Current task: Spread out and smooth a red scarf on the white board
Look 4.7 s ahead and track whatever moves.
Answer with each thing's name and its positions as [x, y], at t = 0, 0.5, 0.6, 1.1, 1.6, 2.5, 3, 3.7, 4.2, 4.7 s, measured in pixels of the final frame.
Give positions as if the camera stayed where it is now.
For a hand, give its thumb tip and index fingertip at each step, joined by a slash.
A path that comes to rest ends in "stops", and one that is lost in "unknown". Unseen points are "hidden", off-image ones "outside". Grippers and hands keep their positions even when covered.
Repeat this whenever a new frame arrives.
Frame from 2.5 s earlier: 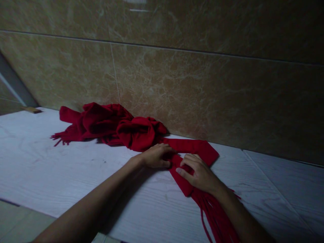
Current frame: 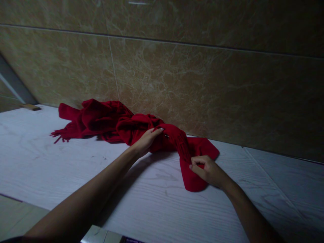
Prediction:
red fringed scarf: [184, 151] [181, 147] [181, 147] [169, 141] [177, 143] [186, 143] stops
left hand: [166, 129]/[168, 131] [161, 124]/[165, 128] [161, 124]/[165, 128] [144, 117]/[144, 116] [149, 123]/[155, 120] [180, 158]/[180, 158] stops
right hand: [189, 165]/[199, 171] [185, 164]/[186, 169] [185, 163]/[185, 167] [188, 158]/[188, 161] [197, 150]/[193, 151] [188, 155]/[185, 155] [189, 155]/[190, 155] [186, 157]/[188, 161] [187, 154]/[190, 163] [186, 156]/[188, 164]

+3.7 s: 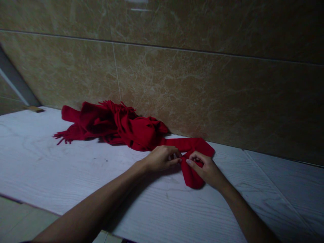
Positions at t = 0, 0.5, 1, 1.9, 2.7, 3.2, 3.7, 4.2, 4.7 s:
red fringed scarf: [186, 146] [186, 146] [186, 146] [186, 146] [191, 153] [193, 155] [191, 164] [190, 154] [182, 143]
left hand: [180, 161]/[181, 160] [180, 161]/[181, 160] [180, 159]/[181, 160] [180, 160]/[180, 160] [186, 166]/[181, 167] [186, 167]/[180, 168] [192, 157]/[182, 162] [190, 150]/[183, 155] [173, 131]/[169, 137]

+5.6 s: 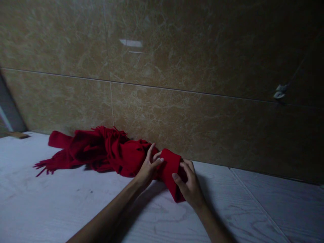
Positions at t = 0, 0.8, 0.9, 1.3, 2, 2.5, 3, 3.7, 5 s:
red fringed scarf: [170, 169] [188, 173] [190, 171] [181, 174] [209, 160] [171, 178] [262, 164] [294, 204] [294, 204]
red fringed scarf: [138, 152] [138, 152] [138, 152] [138, 152] [138, 152] [138, 152] [138, 152] [138, 152] [199, 166]
left hand: [164, 158]/[156, 144] [181, 198]/[179, 166] [176, 195]/[180, 171] [170, 166]/[171, 168] [163, 166]/[163, 167] [169, 163]/[171, 161] [169, 164]/[169, 161] [174, 178]/[175, 176] [164, 177]/[166, 169]
right hand: [173, 173]/[175, 167] [199, 160]/[189, 157] [206, 160]/[199, 156] [191, 164]/[189, 163] [219, 156]/[226, 153] [173, 184]/[170, 168] [291, 184]/[272, 173] [224, 160]/[220, 160] [203, 159]/[200, 156]

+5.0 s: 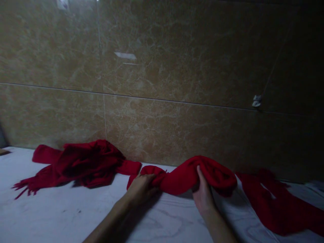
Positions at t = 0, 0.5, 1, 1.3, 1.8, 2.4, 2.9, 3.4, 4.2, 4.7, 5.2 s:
red fringed scarf: [190, 175] [173, 186] [181, 195] [239, 164] [248, 184] [255, 193] stops
red fringed scarf: [81, 161] [81, 161] [81, 161] [81, 161] [81, 161] [81, 161] [81, 161] [82, 162] [110, 183] [171, 188] [159, 211]
left hand: [158, 189]/[160, 179] [159, 169]/[167, 166] [169, 181]/[170, 174] [163, 179]/[165, 175] [169, 184]/[169, 181] [170, 185]/[169, 187] [127, 167]/[135, 159] [114, 162]/[112, 159] outside/[204, 235] [164, 202]/[170, 178] [150, 203]/[149, 190]
right hand: [196, 167]/[194, 163] [170, 188]/[169, 180] [176, 182]/[176, 176] [263, 177]/[251, 170] [236, 175]/[234, 176] [222, 170]/[221, 168] [214, 171]/[215, 169] [187, 173]/[185, 170] [179, 190]/[168, 190] [190, 172]/[188, 175] [216, 170]/[216, 172]

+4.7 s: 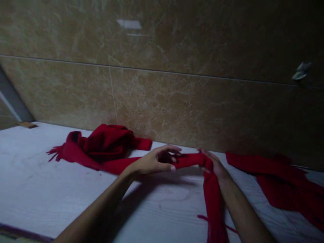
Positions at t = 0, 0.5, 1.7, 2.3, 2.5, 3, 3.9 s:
red fringed scarf: [185, 161] [170, 181] [169, 186] [183, 167] [188, 158] [178, 158] [196, 152]
left hand: [176, 174]/[181, 154] [161, 174]/[159, 164] [183, 166]/[185, 158] [193, 178]/[189, 157] [186, 180]/[187, 157] [168, 151]/[170, 151] [170, 168]/[172, 152]
right hand: [201, 151]/[198, 154] [229, 151]/[229, 152] [179, 168]/[174, 158] [197, 152]/[198, 149] [204, 152]/[204, 150] [200, 150]/[199, 150] [212, 149]/[209, 146]

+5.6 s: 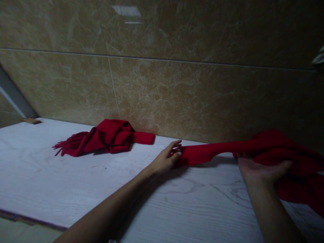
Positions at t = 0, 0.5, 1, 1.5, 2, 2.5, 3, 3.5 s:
red fringed scarf: [261, 148] [256, 155] [253, 156] [268, 157] stops
left hand: [181, 153]/[182, 142] [180, 158]/[184, 156] [179, 161]/[185, 160] [176, 154]/[180, 154] [158, 138]/[160, 137] [127, 129]/[108, 121] [127, 135]/[126, 133] [122, 133]/[124, 136]
right hand: [286, 153]/[262, 143] [214, 146]/[220, 154] [199, 153]/[203, 157] [241, 144]/[246, 145] [193, 149]/[193, 152] [191, 150]/[191, 154] [189, 153]/[189, 155] [189, 153]/[188, 156]

